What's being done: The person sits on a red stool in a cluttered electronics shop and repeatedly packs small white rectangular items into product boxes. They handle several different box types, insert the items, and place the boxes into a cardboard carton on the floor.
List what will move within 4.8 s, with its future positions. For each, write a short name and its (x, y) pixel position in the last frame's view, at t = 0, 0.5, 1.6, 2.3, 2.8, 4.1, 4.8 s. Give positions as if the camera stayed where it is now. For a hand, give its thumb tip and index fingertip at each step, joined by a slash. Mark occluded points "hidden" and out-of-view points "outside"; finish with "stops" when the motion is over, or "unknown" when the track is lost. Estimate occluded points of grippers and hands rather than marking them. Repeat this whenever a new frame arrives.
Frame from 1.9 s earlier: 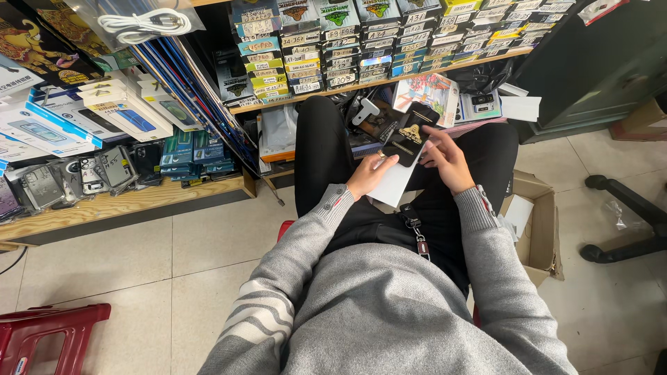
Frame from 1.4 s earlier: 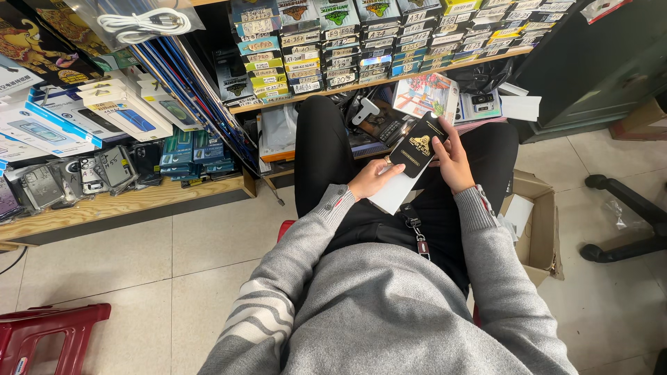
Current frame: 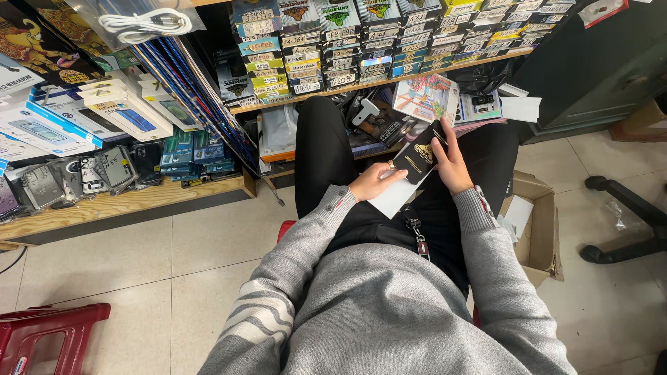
black screen protector with gold logo: (422, 153) (416, 144) (420, 143) (403, 126) (410, 132) (405, 132) (418, 146)
white paper sleeve: (394, 195) (393, 191) (394, 190) (390, 178) (393, 181) (390, 181) (394, 191)
left hand: (412, 171)/(402, 187) (404, 167)/(403, 177) (405, 166)/(409, 171) (395, 159)/(396, 170) (401, 156)/(403, 165) (396, 156)/(396, 166) (407, 165)/(402, 179)
right hand: (435, 139)/(442, 117) (405, 162)/(398, 139) (450, 130)/(451, 113) (411, 163)/(400, 151) (420, 148)/(413, 136) (406, 163)/(400, 142) (432, 141)/(437, 119)

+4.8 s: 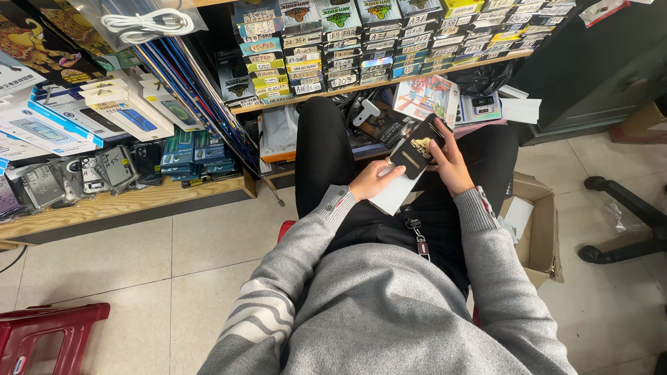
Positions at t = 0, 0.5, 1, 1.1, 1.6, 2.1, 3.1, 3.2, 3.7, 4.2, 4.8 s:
black screen protector with gold logo: (419, 147) (419, 145) (414, 139) (409, 139) (408, 131) (419, 145) (423, 142) (420, 144) (436, 135) (453, 125) (440, 130)
white paper sleeve: (395, 192) (394, 192) (393, 189) (393, 186) (393, 181) (395, 190) (393, 179) (391, 184) (395, 181) (398, 180) (393, 175)
left hand: (408, 166)/(403, 180) (407, 168)/(397, 183) (401, 165)/(397, 178) (400, 164)/(401, 172) (398, 161)/(400, 170) (403, 170)/(401, 180) (385, 151)/(396, 144) (387, 154)/(392, 145) (396, 162)/(394, 162) (399, 164)/(397, 162) (394, 156)/(390, 156)
right hand: (433, 142)/(438, 120) (410, 159)/(409, 132) (407, 165)/(397, 156) (409, 161)/(397, 156) (424, 149)/(409, 146) (444, 134)/(445, 118) (431, 142)/(431, 136) (428, 144)/(428, 136) (445, 136)/(447, 130) (461, 129)/(467, 122) (447, 134)/(452, 123)

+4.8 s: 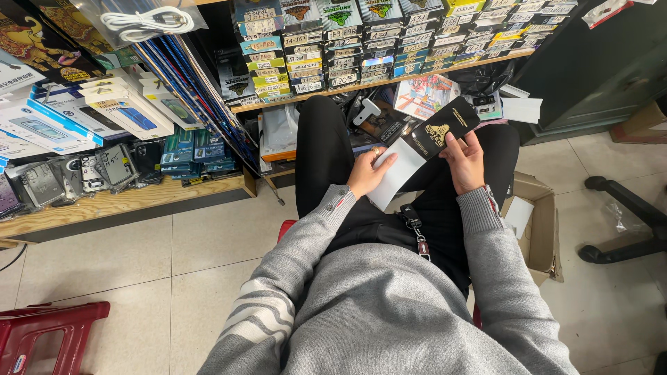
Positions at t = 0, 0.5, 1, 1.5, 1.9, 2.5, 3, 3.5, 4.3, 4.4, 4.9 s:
black screen protector with gold logo: (441, 129) (440, 131) (434, 133) (427, 138) (431, 136) (427, 133) hidden hidden hidden hidden hidden
white paper sleeve: (394, 174) (393, 173) (396, 175) (397, 176) (400, 174) (397, 173) (395, 171) (399, 173) (530, 234) (507, 246) (488, 248)
stack of white paper sleeves: (508, 229) (508, 229) (508, 229) (508, 229) (508, 229) (508, 229) (508, 229) (508, 229) (508, 229) (508, 229) (494, 226)
left hand: (395, 155)/(391, 155) (394, 153)/(392, 154) (401, 162)/(399, 157) (403, 162)/(400, 155) (402, 166)/(400, 156) (401, 166)/(398, 153) (398, 161)/(394, 150) (402, 163)/(398, 154) (412, 171)/(415, 171) (414, 176)/(417, 175) (418, 182)/(420, 180)
right hand: (448, 134)/(453, 123) (445, 136)/(450, 124) (437, 140)/(441, 128) (426, 147)/(429, 138) (433, 141)/(445, 124) (430, 144)/(451, 115) (412, 161)/(414, 139) (408, 166)/(412, 162) (542, 232)/(543, 226) (520, 241)/(523, 243) (493, 248)/(497, 256)

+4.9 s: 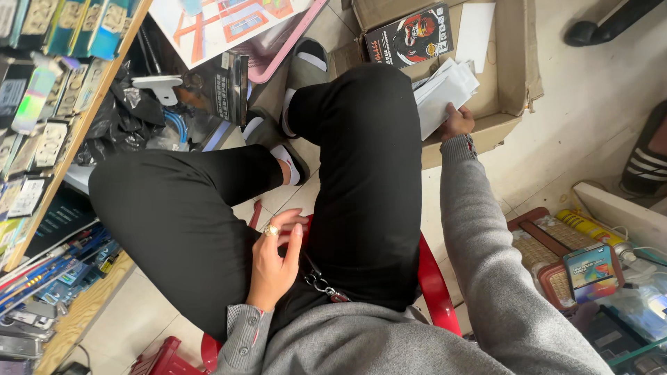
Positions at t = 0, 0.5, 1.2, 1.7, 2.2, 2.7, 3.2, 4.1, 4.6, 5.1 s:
stack of white paper sleeves: (438, 96) (440, 83) (451, 80) (466, 78) (378, 198) (281, 320) (236, 270) (260, 232) (280, 209) (283, 208)
left hand: (296, 227)/(299, 211) (300, 220)/(304, 208) (301, 216)/(305, 204) (301, 218)/(308, 208) (244, 228)/(260, 167) (279, 309)/(306, 254) (211, 240)/(226, 202) (228, 207)/(249, 169) (261, 194)/(277, 160) (264, 190)/(284, 167)
right hand: (448, 101)/(456, 103) (427, 91)/(449, 108) (443, 95)/(468, 92) (454, 82)/(473, 83) (395, 214)/(410, 174) (312, 320)/(313, 275) (319, 298)/(296, 271) (445, 103)/(443, 103) (424, 85)/(450, 97) (416, 79)/(449, 104)

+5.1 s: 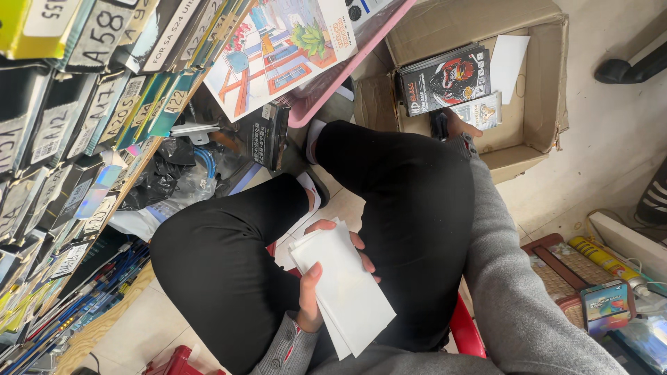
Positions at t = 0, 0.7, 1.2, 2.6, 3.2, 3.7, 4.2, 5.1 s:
stack of white paper sleeves: (342, 286) (338, 303) (338, 365) outside (159, 369) (167, 361) (170, 344) (160, 353)
holographic anti-static product box: (469, 116) (507, 140) outside outside outside outside outside outside
left hand: (321, 266)/(334, 231) (315, 279)/(331, 237) (302, 343)/(316, 290) outside outside/(64, 372) outside/(86, 352) outside/(99, 329) (183, 365)/(75, 348)
right hand: (443, 105)/(473, 129) (460, 116)/(501, 127) (503, 174)/(653, 121) outside outside outside outside outside

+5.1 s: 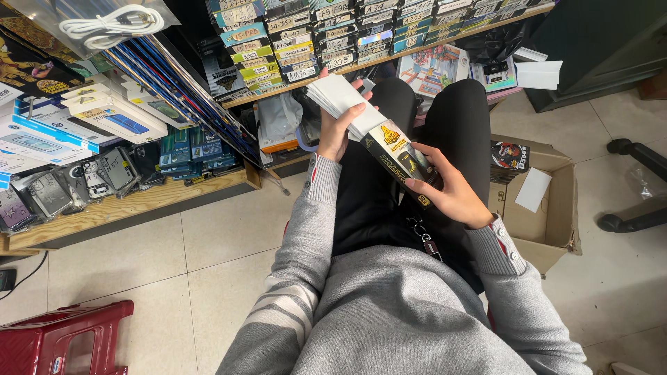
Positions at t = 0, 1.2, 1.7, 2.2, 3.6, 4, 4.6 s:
stack of white paper sleeves: (345, 105) (398, 89) hidden hidden hidden hidden hidden
holographic anti-static product box: (401, 158) (423, 132) (430, 129) (434, 128) (442, 125) (441, 130) (430, 134)
left hand: (364, 106)/(325, 71) (387, 94)/(398, 77) (391, 93)/(402, 75) (402, 98)/(407, 87) (401, 99)/(410, 90) (407, 107)/(411, 104) (409, 111)/(414, 88)
right hand: (405, 181)/(411, 141) (411, 167)/(447, 118) (416, 164)/(456, 116) (418, 161)/(469, 114) (424, 160)/(476, 110) (422, 161)/(471, 113) (416, 164)/(456, 114)

